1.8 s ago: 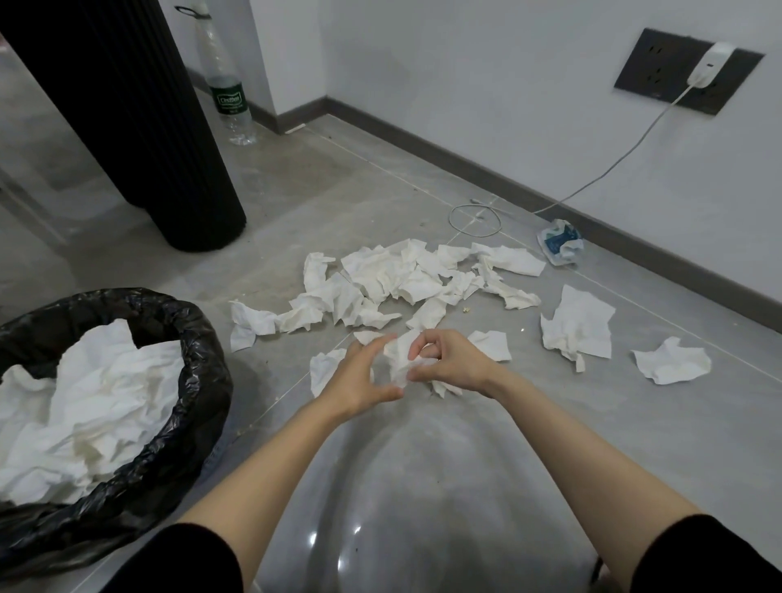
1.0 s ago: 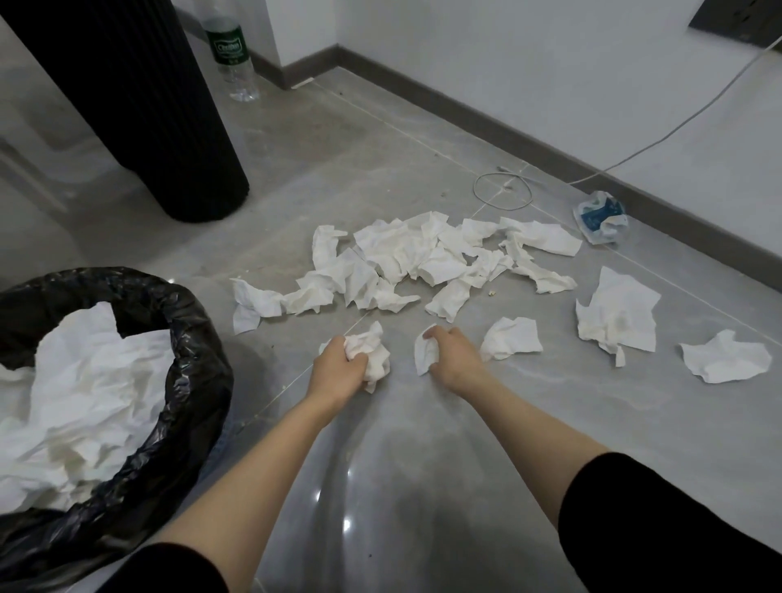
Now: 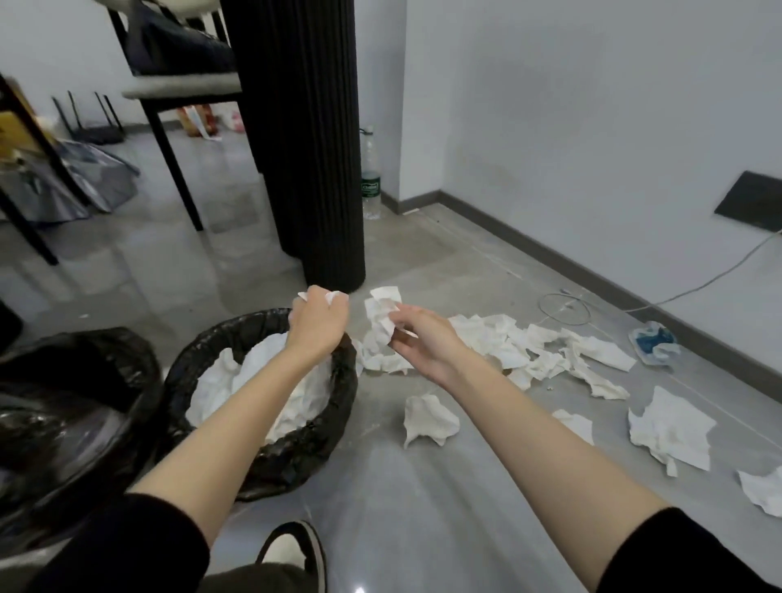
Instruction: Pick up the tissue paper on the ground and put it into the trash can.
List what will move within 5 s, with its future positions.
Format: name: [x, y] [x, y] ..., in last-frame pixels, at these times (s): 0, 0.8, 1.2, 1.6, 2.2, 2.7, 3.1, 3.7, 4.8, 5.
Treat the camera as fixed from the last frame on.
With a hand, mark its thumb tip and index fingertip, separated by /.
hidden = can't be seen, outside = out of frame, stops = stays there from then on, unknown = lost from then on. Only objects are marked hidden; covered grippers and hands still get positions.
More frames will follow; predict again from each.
crumpled white tissue: [320, 297] [217, 370] hidden hidden hidden hidden hidden hidden hidden hidden
crumpled white tissue: [382, 313] [284, 413] hidden hidden hidden hidden hidden hidden hidden hidden
crumpled white tissue: [429, 419] [429, 419] [429, 419] [429, 419] [429, 419] [449, 451] [460, 458] [463, 408] [264, 380] hidden
crumpled white tissue: [574, 425] [574, 425] [574, 425] [574, 425] [574, 425] [565, 425] [550, 441] [508, 420] [298, 393] hidden
left hand: [332, 295]/[328, 300] [242, 397]/[255, 411] [280, 346]/[279, 319] [385, 352]/[394, 334] [427, 422]/[424, 393] [441, 436]/[449, 426] [442, 440]/[455, 443] [438, 397]/[467, 390] [278, 387]/[284, 391] [275, 422]/[292, 379]
right hand: [388, 322]/[387, 310] [307, 409]/[310, 427] [337, 367]/[324, 364] [448, 381]/[435, 369] [515, 431]/[510, 417] [550, 438]/[553, 406] [546, 450]/[538, 430] [514, 415]/[507, 404] [300, 404]/[300, 416] [306, 412]/[303, 417]

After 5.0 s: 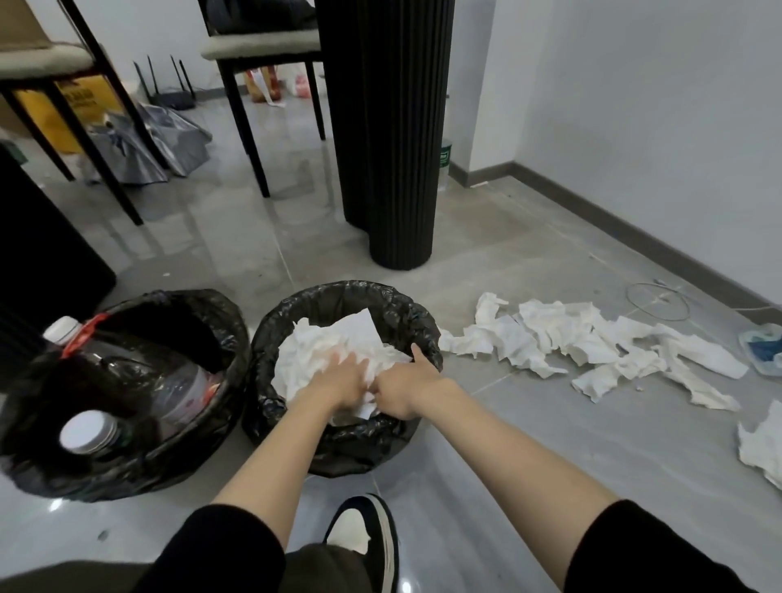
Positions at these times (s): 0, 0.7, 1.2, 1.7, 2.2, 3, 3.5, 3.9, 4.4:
black-lined trash can of tissues: [343, 374] [342, 382] [386, 382] [536, 382] [553, 382] stops
black-lined trash can of bottles: [125, 394] [125, 394] [125, 394] [125, 394] [125, 394] [90, 407] [51, 422] stops
left hand: [350, 396]/[365, 354] [363, 376]/[361, 361] [415, 370]/[408, 346] [548, 376]/[552, 347] [424, 313]/[433, 285] [228, 378]/[202, 310] [177, 345]/[172, 286] [196, 199]/[222, 165] [236, 292]/[230, 263]
right hand: [384, 390]/[378, 394] [398, 371]/[387, 368] [487, 380]/[469, 359] [649, 424]/[654, 402] [530, 358]/[519, 327] [383, 374]/[372, 348] [360, 369]/[345, 341] [332, 301]/[316, 269] [321, 317]/[310, 293]

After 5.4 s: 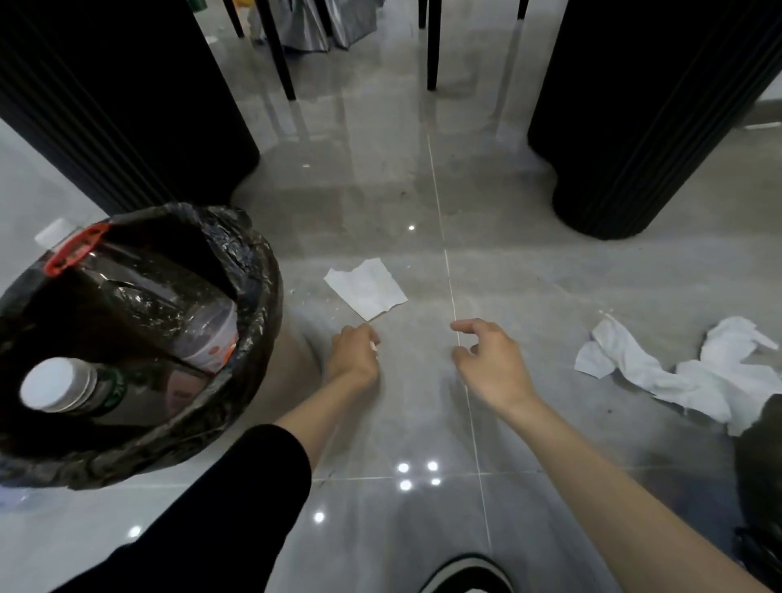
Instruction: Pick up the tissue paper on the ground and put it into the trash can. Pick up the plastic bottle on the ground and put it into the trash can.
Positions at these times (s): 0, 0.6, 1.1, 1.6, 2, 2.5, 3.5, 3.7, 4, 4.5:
small crumpled white tissue: [374, 347] [446, 358] [465, 357] [460, 352] [534, 341] hidden hidden hidden hidden hidden
flat white tissue piece: [365, 289] [365, 289] [365, 289] [388, 295] [457, 306] outside hidden hidden hidden hidden
left hand: [365, 348]/[375, 340] [446, 347]/[437, 346] [387, 322]/[382, 305] [389, 330]/[382, 333] [438, 304]/[430, 305] [774, 291]/outside outside outside outside outside
right hand: [460, 346]/[452, 321] [441, 364]/[451, 342] [465, 359]/[473, 348] [460, 354]/[469, 345] [522, 346]/[531, 330] outside outside unknown

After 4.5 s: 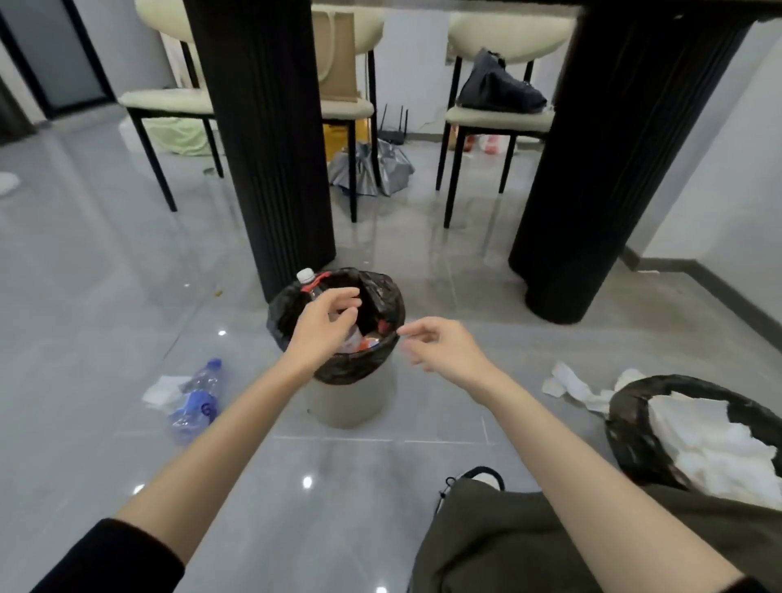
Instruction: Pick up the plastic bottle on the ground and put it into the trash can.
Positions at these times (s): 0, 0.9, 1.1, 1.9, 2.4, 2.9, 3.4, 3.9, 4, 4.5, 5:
clear plastic bottle with blue label: [198, 401] [198, 401] [198, 397] [190, 343] [310, 215] [664, 200] outside outside outside outside [571, 215]
folded white tissue: [165, 393] [165, 393] [164, 383] [220, 292] [279, 198] [637, 171] outside outside outside hidden hidden
left hand: [352, 311]/[357, 293] [199, 406]/[162, 399] [209, 397]/[160, 385] [216, 364]/[173, 344] [335, 256]/[287, 210] [669, 258]/[646, 179] outside [748, 446]/[774, 426] [740, 438]/[763, 425] outside [606, 261]/[565, 234]
right hand: [408, 344]/[398, 336] [265, 406]/[253, 401] [266, 402]/[254, 395] [250, 383]/[234, 374] [380, 290]/[361, 273] [657, 230]/[673, 220] outside outside outside outside [686, 261]/[673, 256]

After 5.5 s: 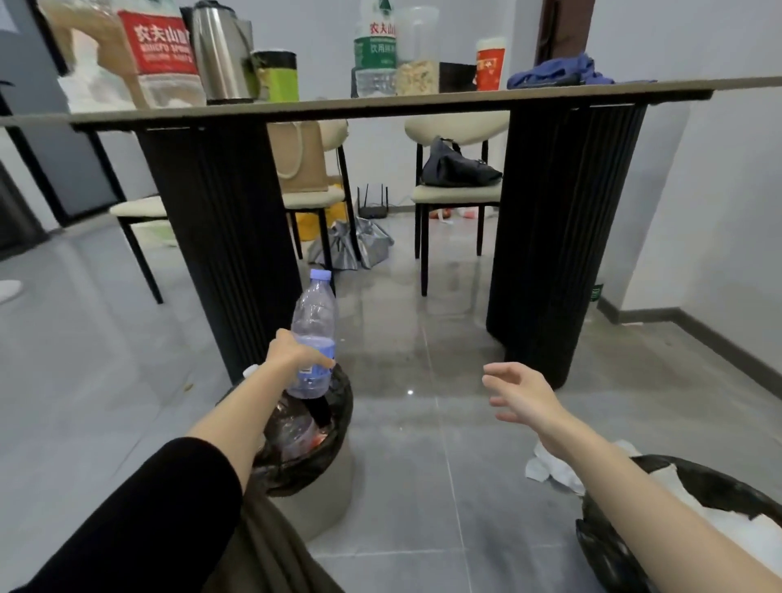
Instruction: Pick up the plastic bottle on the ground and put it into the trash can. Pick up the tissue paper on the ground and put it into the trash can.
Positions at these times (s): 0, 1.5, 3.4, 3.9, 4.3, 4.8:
black-lined trash can of tissues: [684, 526] [684, 526] [684, 526] [684, 526] [720, 587] [718, 587]
left hand: [337, 366]/[295, 344] [627, 502]/[641, 502] [634, 575]/[637, 575] [663, 542]/[685, 529] [628, 516]/[627, 476] [618, 540]/[604, 547]
right hand: [487, 376]/[484, 368] [761, 571]/[706, 524] outside outside/[703, 566] [707, 581]/[693, 565] outside

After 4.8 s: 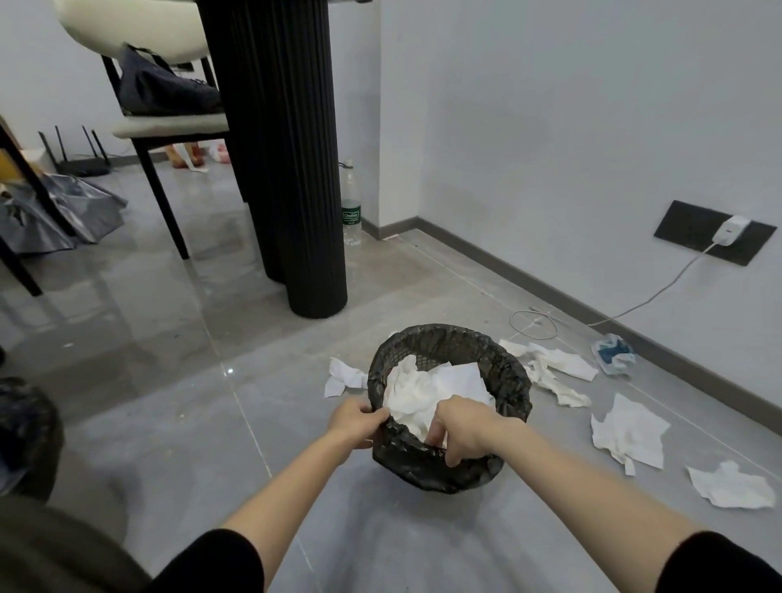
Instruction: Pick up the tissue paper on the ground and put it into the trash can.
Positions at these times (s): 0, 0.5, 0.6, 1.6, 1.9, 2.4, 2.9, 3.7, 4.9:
black-lined trash can of tissues: [448, 406] [313, 390] [288, 389] [258, 364] stops
crumpled white tissue: [343, 377] [343, 377] [343, 377] [343, 377] [343, 377] [343, 377] [352, 385] [371, 469] [221, 328]
crumpled white tissue: hidden hidden [381, 374] [381, 374] [381, 374] [381, 374] [374, 380] [409, 443] [285, 324]
left hand: [386, 410]/[376, 422] [269, 433]/[270, 424] [250, 432]/[248, 421] [344, 413]/[350, 405] [361, 398]/[350, 376] [366, 385]/[360, 362] [353, 406]/[354, 398] [358, 464]/[359, 463] [233, 336]/[244, 335]
right hand: [456, 456]/[427, 447] [355, 420]/[320, 420] [336, 420]/[308, 413] [405, 411]/[391, 392] [403, 397]/[392, 381] [411, 396]/[399, 381] [389, 389]/[373, 369] [422, 451]/[411, 440] [294, 343]/[283, 332]

